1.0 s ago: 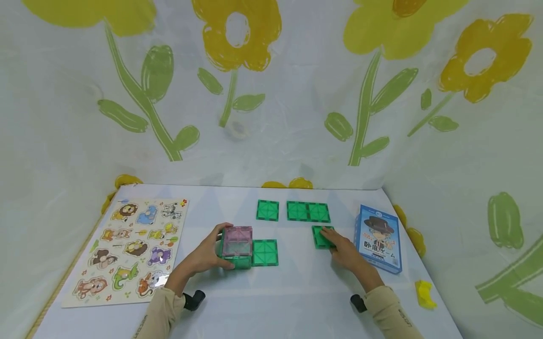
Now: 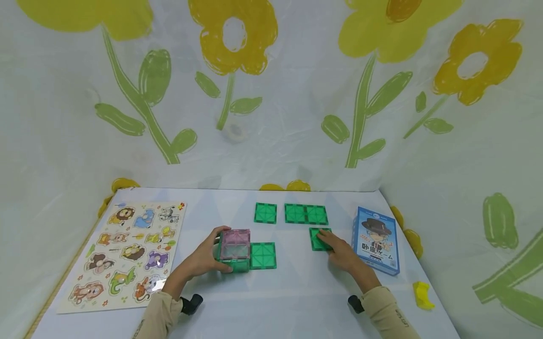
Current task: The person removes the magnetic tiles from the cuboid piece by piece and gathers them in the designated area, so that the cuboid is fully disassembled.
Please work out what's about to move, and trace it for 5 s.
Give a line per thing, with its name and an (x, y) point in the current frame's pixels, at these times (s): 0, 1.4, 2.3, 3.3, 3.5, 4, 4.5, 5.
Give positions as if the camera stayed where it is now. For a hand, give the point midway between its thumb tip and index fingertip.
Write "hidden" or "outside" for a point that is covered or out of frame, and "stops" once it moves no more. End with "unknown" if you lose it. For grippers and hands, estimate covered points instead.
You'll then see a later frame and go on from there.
right hand: (324, 244) (319, 240) (282, 250) (262, 257) stops

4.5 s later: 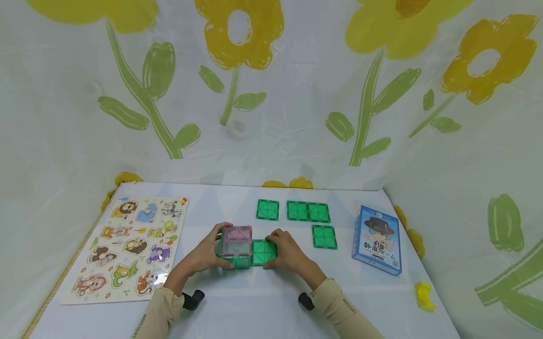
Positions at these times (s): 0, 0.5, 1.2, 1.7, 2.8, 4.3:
green square magnetic tile: (265, 252) (264, 252) (265, 251) (266, 251) (276, 247) (298, 234)
right hand: (262, 254) (262, 253) (263, 252) (264, 252) (276, 239) (299, 227)

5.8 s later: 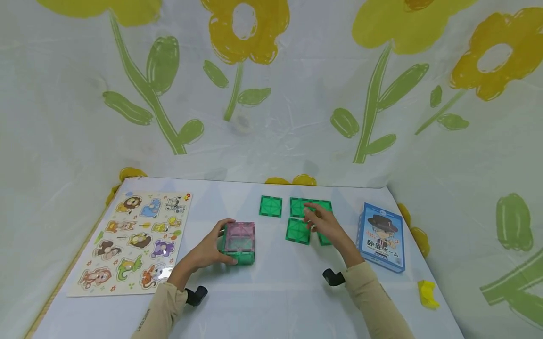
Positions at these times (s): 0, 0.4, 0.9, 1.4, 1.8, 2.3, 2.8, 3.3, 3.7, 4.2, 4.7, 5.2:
right hand: (303, 208) (296, 216) (275, 225) (251, 230) (238, 237) (234, 240) (234, 239) (234, 238) (234, 237) (234, 238) (237, 236) (241, 231)

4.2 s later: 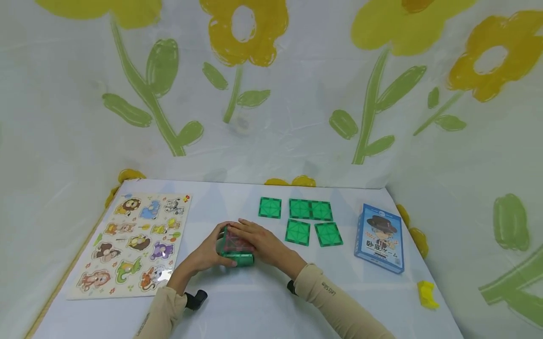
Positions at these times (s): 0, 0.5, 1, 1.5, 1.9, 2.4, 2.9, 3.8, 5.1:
pink square magnetic tile: (239, 239) (240, 238) (240, 233) (246, 226) (252, 215) (265, 213) (268, 229) (266, 231) (266, 234)
pink square magnetic tile: (240, 231) (240, 231) (240, 231) (240, 231) (240, 231) (240, 231) (241, 234) (243, 243) (243, 244)
green magnetic tile cuboid: (238, 251) (238, 251) (238, 251) (238, 251) (238, 251) (238, 251) (238, 254) (239, 263) (239, 264)
left hand: (232, 242) (232, 243) (232, 243) (232, 243) (232, 243) (231, 243) (231, 247) (230, 255) (231, 257)
right hand: (234, 240) (237, 237) (240, 233) (236, 224) (242, 217) (258, 214) (264, 225) (262, 225) (271, 228)

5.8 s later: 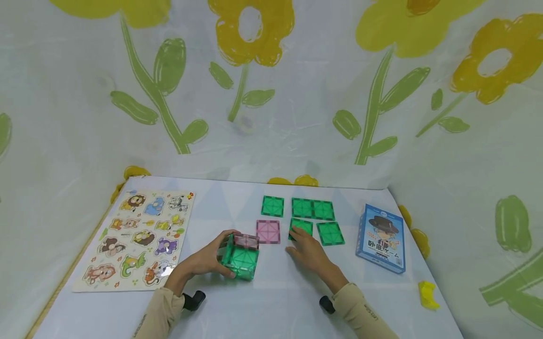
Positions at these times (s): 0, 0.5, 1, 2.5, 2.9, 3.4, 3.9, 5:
pink square magnetic tile: (246, 241) (246, 241) (246, 241) (246, 241) (246, 241) (247, 240) (248, 233) (312, 243)

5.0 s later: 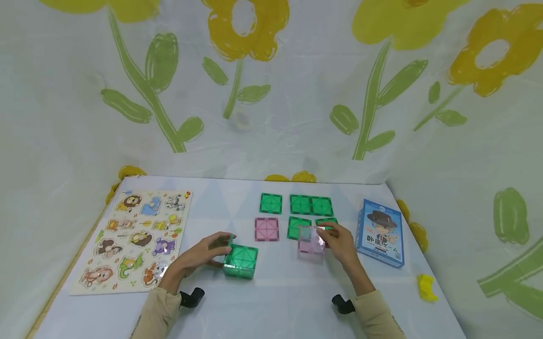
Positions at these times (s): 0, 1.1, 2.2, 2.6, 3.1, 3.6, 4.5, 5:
pink square magnetic tile: (311, 240) (335, 259) stops
right hand: (316, 228) (340, 245) (335, 249) (336, 251) (336, 250) (297, 249) (244, 271) (237, 276)

